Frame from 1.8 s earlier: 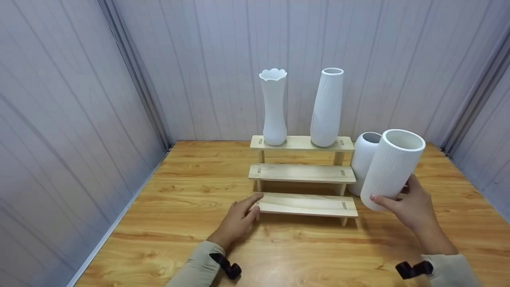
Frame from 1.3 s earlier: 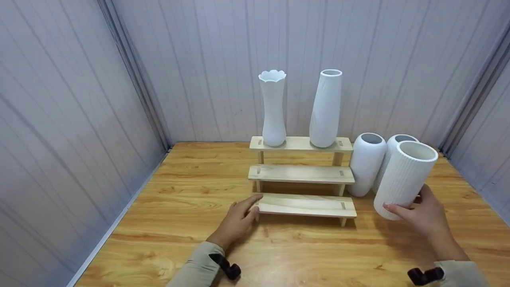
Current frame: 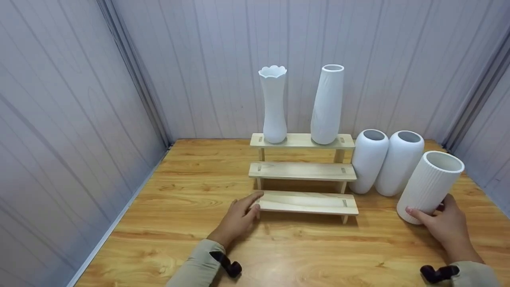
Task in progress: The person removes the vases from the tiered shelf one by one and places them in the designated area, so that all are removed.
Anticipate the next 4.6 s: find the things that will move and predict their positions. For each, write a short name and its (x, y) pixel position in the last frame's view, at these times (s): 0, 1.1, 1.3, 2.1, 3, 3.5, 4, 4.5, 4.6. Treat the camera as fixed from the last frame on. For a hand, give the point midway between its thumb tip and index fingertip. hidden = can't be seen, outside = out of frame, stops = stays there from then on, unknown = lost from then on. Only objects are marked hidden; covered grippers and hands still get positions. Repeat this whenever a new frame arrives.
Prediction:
white ribbed cylindrical vase: (430, 187) (437, 172) (437, 169) (433, 167) stops
right hand: (419, 198) (431, 185) (431, 182) (424, 178) (425, 180) (429, 180) stops

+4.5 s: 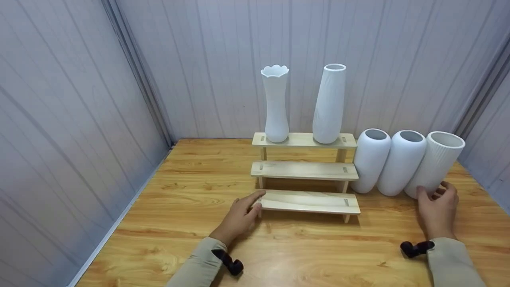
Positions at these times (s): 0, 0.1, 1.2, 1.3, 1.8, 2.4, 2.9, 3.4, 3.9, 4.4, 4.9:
right hand: (430, 183) (430, 183) (437, 171) (437, 168) (423, 161) (391, 153) (363, 151) (346, 153) (341, 146) (336, 124) (329, 114)

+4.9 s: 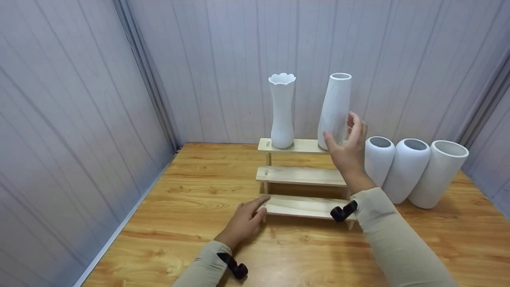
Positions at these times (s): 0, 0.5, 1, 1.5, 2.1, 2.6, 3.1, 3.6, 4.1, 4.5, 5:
tall white tapered vase: (335, 112) (335, 112) (335, 112) (335, 115) (346, 132) (368, 150) (382, 167) (387, 181) (384, 188) (386, 189) (390, 188)
right hand: (335, 121) (334, 113) (330, 120) (329, 126) (339, 143) (362, 159) (375, 175) (381, 185) (379, 192) (382, 194) (384, 192)

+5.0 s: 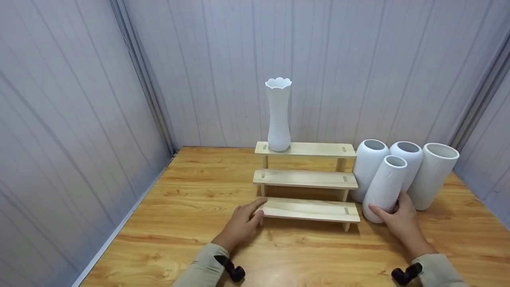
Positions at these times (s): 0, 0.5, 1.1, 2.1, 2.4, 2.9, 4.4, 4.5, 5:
right hand: (379, 194) (384, 195) (387, 194) (391, 184) (394, 180) (404, 158) (327, 125) (320, 124) (291, 121)

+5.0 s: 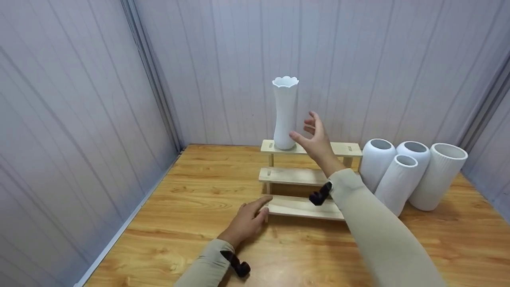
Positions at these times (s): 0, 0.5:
right hand: (298, 120) (285, 122)

